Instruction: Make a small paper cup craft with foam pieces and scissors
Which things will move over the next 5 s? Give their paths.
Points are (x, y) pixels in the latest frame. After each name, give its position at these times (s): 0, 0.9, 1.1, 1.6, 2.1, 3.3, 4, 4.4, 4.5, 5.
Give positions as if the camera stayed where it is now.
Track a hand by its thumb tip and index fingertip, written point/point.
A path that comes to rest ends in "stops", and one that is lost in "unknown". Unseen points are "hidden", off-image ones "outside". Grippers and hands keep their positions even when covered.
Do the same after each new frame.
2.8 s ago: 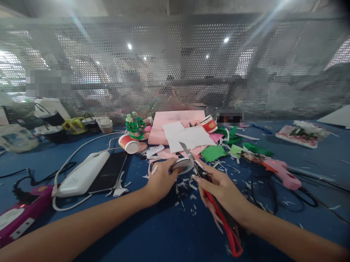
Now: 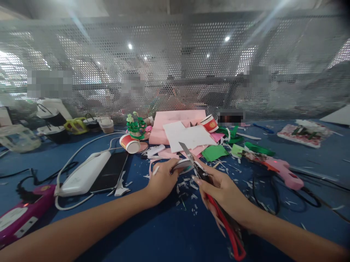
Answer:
left hand: (179, 168)/(182, 171) (180, 167)/(181, 161) (180, 168)/(182, 159) (178, 164)/(180, 153) (178, 169)/(180, 157) (181, 167)/(180, 161) (183, 166)/(181, 158) (184, 168)/(183, 160) stops
right hand: (195, 180)/(195, 157) (198, 171)/(195, 157) (198, 172)/(193, 160) (199, 172)/(193, 161) (199, 172)/(194, 158) (198, 173)/(194, 160) (197, 173)/(194, 159) (199, 173)/(194, 159) (198, 173)/(193, 159) (197, 173)/(191, 164)

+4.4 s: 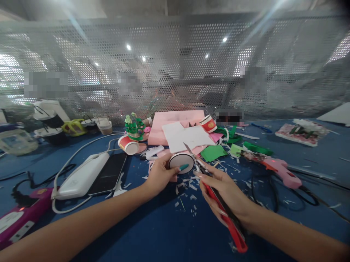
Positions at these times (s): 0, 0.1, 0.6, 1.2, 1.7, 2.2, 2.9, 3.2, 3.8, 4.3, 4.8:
red and black scissors: (214, 194) (215, 194) (214, 193) (214, 193) (214, 194) (214, 195) (214, 195) (214, 195) (215, 192) (219, 172) (214, 170)
round white cup lid with black rim: (182, 163) (182, 164) (180, 163) (182, 165) (181, 164) (183, 167) (182, 165) (183, 166) (179, 161) (190, 172) (193, 178)
left hand: (183, 169)/(181, 161) (182, 170)/(182, 162) (180, 169)/(179, 163) (180, 171)/(182, 164) (180, 171)/(180, 164) (179, 174)/(182, 172) (180, 170)/(181, 166) (179, 172)/(182, 167) (180, 166)/(176, 157) (190, 176)/(185, 158) (193, 177)/(187, 166)
right hand: (198, 174)/(193, 159) (197, 174)/(192, 160) (196, 174)/(190, 165) (196, 174)/(191, 159) (196, 175)/(191, 160) (196, 175)/(192, 159) (196, 175)/(195, 159) (196, 175)/(191, 163) (199, 172)/(193, 159) (203, 158)/(213, 169) (199, 161)/(207, 169)

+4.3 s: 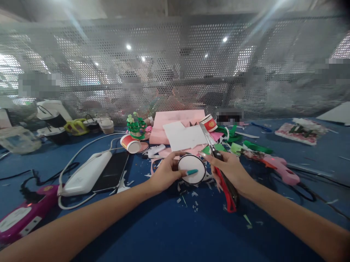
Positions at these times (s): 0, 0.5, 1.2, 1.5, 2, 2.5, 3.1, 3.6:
red and black scissors: (220, 169) (214, 167) (217, 169) (215, 171) (216, 174) (209, 173) (213, 178) (210, 180)
round white cup lid with black rim: (191, 169) (194, 175) (182, 157) (185, 156) (191, 160) (186, 165) (176, 157) (180, 159)
left hand: (191, 173)/(186, 155) (194, 174)/(188, 163) (185, 170)/(177, 147) (184, 164)/(180, 150) (185, 164)/(184, 155) (189, 167)/(189, 156) (180, 159)/(184, 154) (175, 161)/(186, 157)
right hand: (204, 155)/(213, 166) (200, 158)/(207, 167) (201, 157)/(209, 166) (201, 160)/(207, 169) (199, 161)/(207, 164) (196, 171)/(199, 166) (202, 162)/(201, 170) (200, 164)/(200, 169)

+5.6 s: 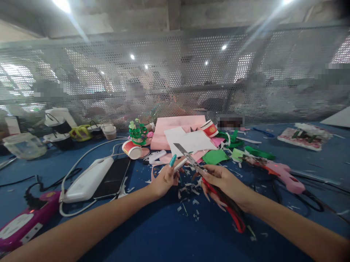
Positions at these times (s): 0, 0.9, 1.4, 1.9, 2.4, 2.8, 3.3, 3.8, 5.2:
left hand: (171, 164)/(187, 165) (179, 171)/(192, 172) (173, 164)/(189, 163) (177, 168)/(193, 169) (180, 170)/(194, 171) (178, 168)/(192, 166) (175, 165)/(190, 170) (175, 164)/(190, 170) (174, 163)/(191, 165)
right hand: (198, 172)/(200, 177) (197, 176)/(196, 178) (197, 176)/(193, 176) (197, 178)/(193, 176) (196, 179)/(191, 178) (195, 181)/(191, 181) (196, 179)/(195, 179) (196, 180)/(194, 179) (197, 173)/(197, 178)

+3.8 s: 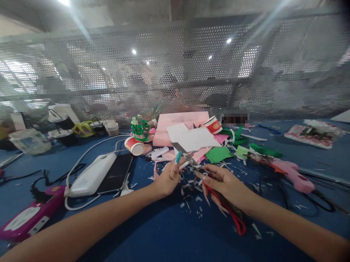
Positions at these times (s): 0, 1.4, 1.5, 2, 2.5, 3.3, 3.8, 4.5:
red and black scissors: (211, 186) (213, 185) (213, 186) (212, 186) (217, 181) (218, 178) (216, 180) (215, 180)
round white cup lid with black rim: (184, 163) (183, 163) (183, 162) (181, 162) (184, 162) (185, 158) (190, 168) (188, 166)
left hand: (178, 161)/(192, 167) (177, 160)/(194, 161) (174, 157)/(192, 161) (174, 156)/(190, 163) (169, 149)/(194, 162) (179, 150)/(193, 154) (181, 182)/(199, 161) (182, 155)/(198, 161)
right hand: (199, 177)/(197, 176) (201, 169)/(201, 174) (201, 170)/(201, 174) (200, 174)/(198, 176) (204, 165)/(206, 172) (208, 161)/(209, 169) (207, 164)/(202, 166) (205, 166)/(199, 165)

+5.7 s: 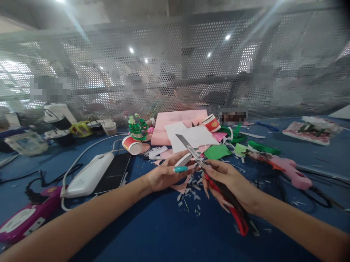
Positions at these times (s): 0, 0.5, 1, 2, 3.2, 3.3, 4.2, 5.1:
left hand: (179, 171)/(193, 153) (181, 171)/(195, 155) (179, 171)/(194, 155) (181, 169)/(193, 158) (186, 173)/(193, 159) (188, 176)/(197, 160) (189, 174)/(196, 158) (190, 173)/(196, 160)
right hand: (202, 166)/(199, 171) (202, 167)/(200, 172) (200, 168)/(197, 171) (200, 170)/(192, 170) (200, 168)/(192, 169) (200, 169)/(193, 170) (199, 169)/(193, 171) (199, 171)/(191, 169)

